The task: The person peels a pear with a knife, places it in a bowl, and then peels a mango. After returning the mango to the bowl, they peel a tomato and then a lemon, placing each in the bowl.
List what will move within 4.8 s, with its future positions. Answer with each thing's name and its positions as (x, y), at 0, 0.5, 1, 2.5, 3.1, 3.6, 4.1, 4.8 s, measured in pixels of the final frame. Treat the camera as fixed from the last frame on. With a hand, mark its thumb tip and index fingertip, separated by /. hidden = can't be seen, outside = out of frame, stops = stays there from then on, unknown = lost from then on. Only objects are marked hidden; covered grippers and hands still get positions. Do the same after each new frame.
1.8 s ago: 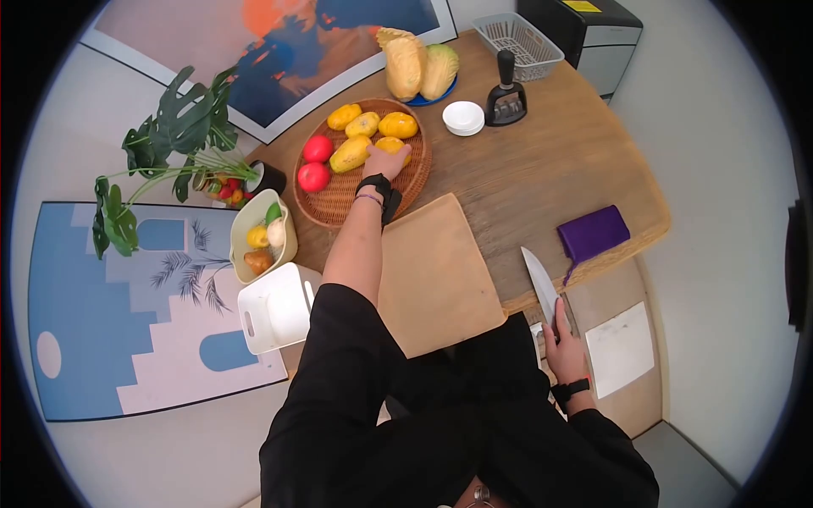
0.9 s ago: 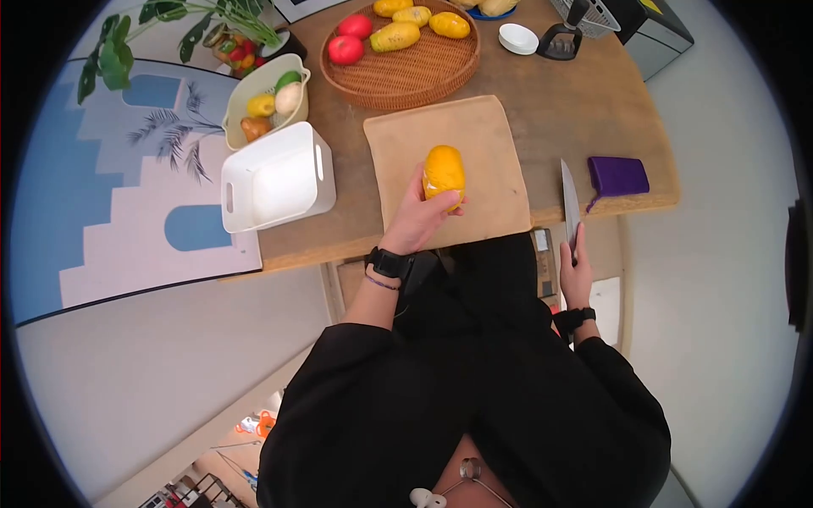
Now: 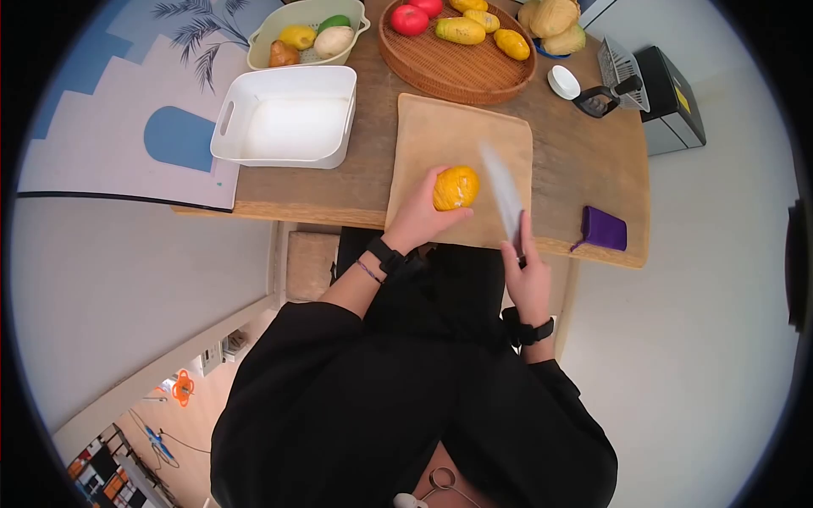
yellow mango: (455, 188) (448, 189) (445, 194) (446, 187) (479, 112) (498, 142) (473, 152) (467, 164)
kitchen knife: (508, 203) (481, 205) (479, 202) (484, 199) (490, 200) (535, 212) (516, 198) (509, 185)
left hand: (470, 212)/(451, 171) (467, 210)/(448, 170) (460, 219)/(444, 173) (454, 201)/(449, 164) (453, 152)/(437, 119) (486, 150)/(511, 126) (472, 171)/(478, 128) (477, 176)/(459, 144)
right hand: (499, 247)/(521, 213) (483, 246)/(502, 209) (490, 249)/(502, 210) (490, 257)/(502, 215) (495, 250)/(512, 210) (529, 255)/(551, 223) (521, 249)/(542, 210) (512, 236)/(532, 196)

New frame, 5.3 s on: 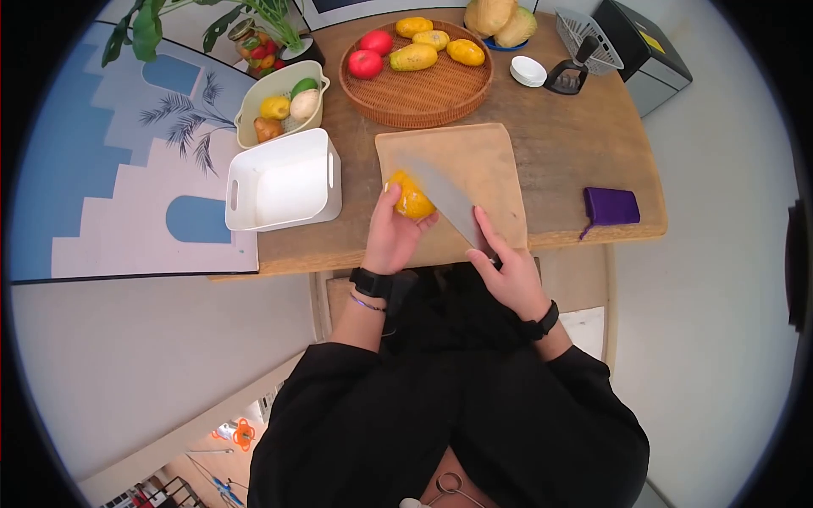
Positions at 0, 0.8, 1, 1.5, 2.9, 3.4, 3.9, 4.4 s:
yellow mango: (412, 196) (428, 200) (429, 200) (422, 202) (430, 232) (423, 202) (421, 211) (421, 217)
kitchen knife: (455, 208) (467, 202) (442, 220) (433, 232) (444, 221) (431, 231) (411, 241) (445, 198)
left hand: (397, 185)/(410, 171) (404, 193)/(428, 187) (404, 197)/(426, 188) (395, 197)/(417, 193) (407, 211)/(438, 207) (394, 198)/(429, 195) (394, 202)/(429, 201) (399, 201)/(432, 202)
right hand: (470, 253)/(479, 207) (483, 249)/(492, 202) (467, 266)/(474, 218) (464, 272)/(466, 227) (470, 257)/(469, 214) (466, 267)/(460, 227) (448, 267)/(435, 231) (471, 234)/(471, 194)

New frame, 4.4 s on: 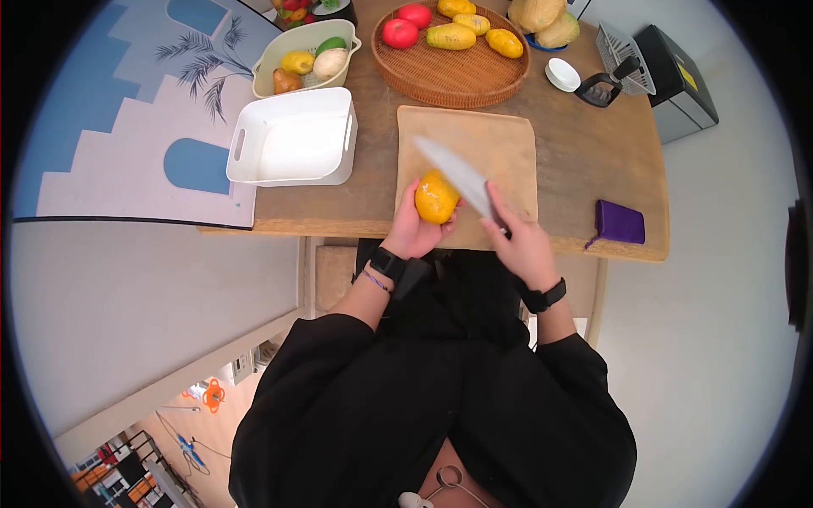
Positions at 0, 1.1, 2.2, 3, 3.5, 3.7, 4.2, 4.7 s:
kitchen knife: (466, 182) (447, 192) (423, 212) (481, 162) (410, 217) (435, 184) (417, 217) (447, 175)
right hand: (485, 223)/(493, 182) (468, 236)/(476, 193) (453, 247)/(453, 205) (486, 208)/(500, 172) (445, 252)/(439, 212) (457, 227)/(461, 186) (452, 255)/(446, 213) (463, 215)/(468, 177)

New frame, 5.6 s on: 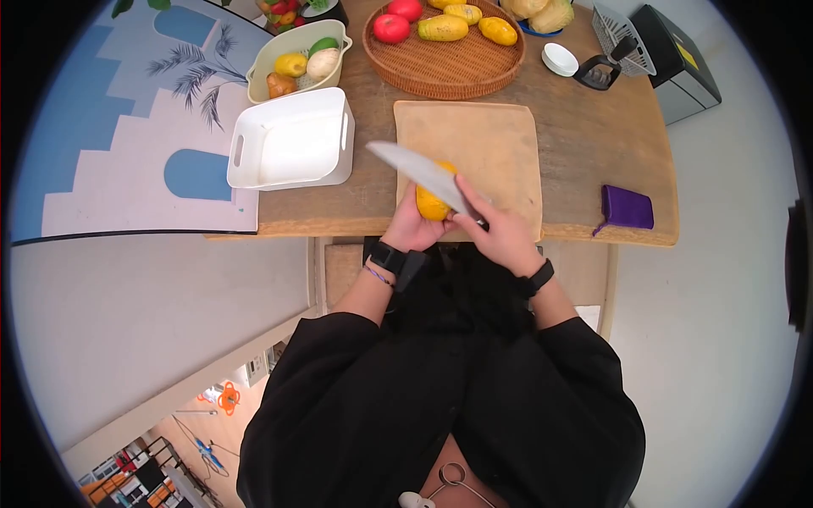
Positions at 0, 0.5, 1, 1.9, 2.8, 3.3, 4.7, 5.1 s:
kitchen knife: (432, 178) (421, 205) (432, 180) (411, 216) (413, 217) (465, 164) (414, 217) (443, 171)
right hand: (459, 222)/(455, 183) (456, 241)/(449, 200) (462, 224)/(458, 184) (450, 242)/(438, 210) (452, 248)/(441, 214) (485, 199)/(487, 168) (454, 250)/(444, 212) (464, 215)/(467, 175)

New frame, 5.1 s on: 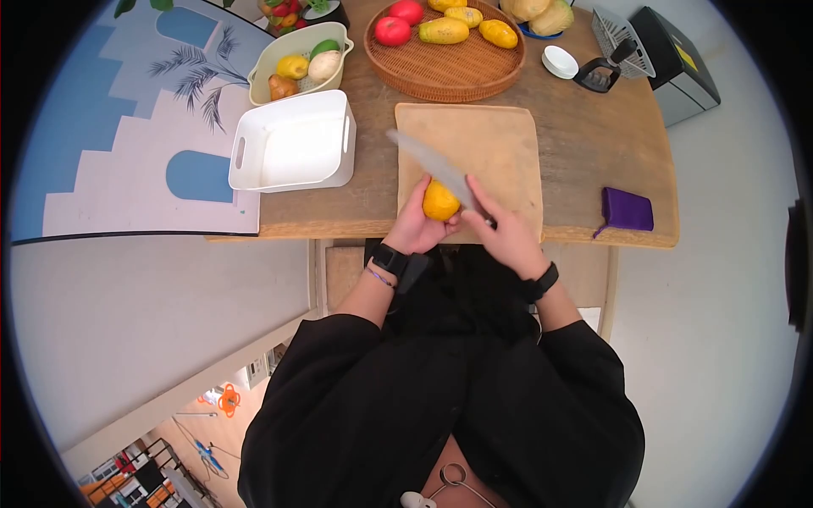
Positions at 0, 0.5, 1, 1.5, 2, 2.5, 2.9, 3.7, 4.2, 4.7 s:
kitchen knife: (445, 174) (421, 217) (464, 162) (417, 225) (427, 204) (469, 160) (459, 166) (421, 218) (475, 161) (412, 218)
right hand: (465, 218)/(468, 178) (459, 250)/(450, 211) (477, 205)/(481, 176) (456, 256)/(446, 219) (461, 240)/(455, 198) (487, 202)/(496, 165) (473, 214)/(478, 171) (456, 253)/(449, 214) (486, 199)/(496, 166) (445, 251)/(438, 214)

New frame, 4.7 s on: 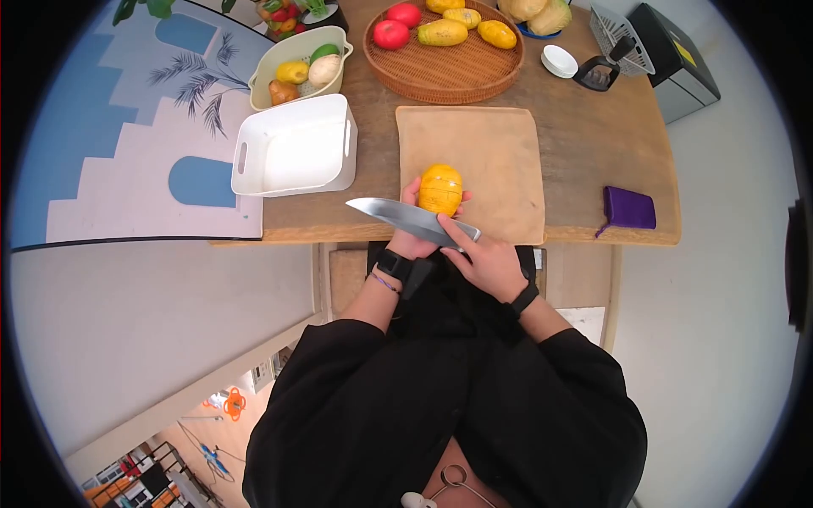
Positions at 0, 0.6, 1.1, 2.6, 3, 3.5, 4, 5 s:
kitchen knife: (414, 221) (469, 170) (417, 217) (447, 196) (421, 212) (487, 160) (449, 199) (431, 231)
right hand: (447, 253)/(440, 217) (482, 215)/(490, 173) (454, 252)/(446, 214) (475, 237)/(479, 194) (455, 247)/(448, 210) (496, 204)/(508, 167) (482, 239)/(478, 196) (461, 269)/(458, 225)

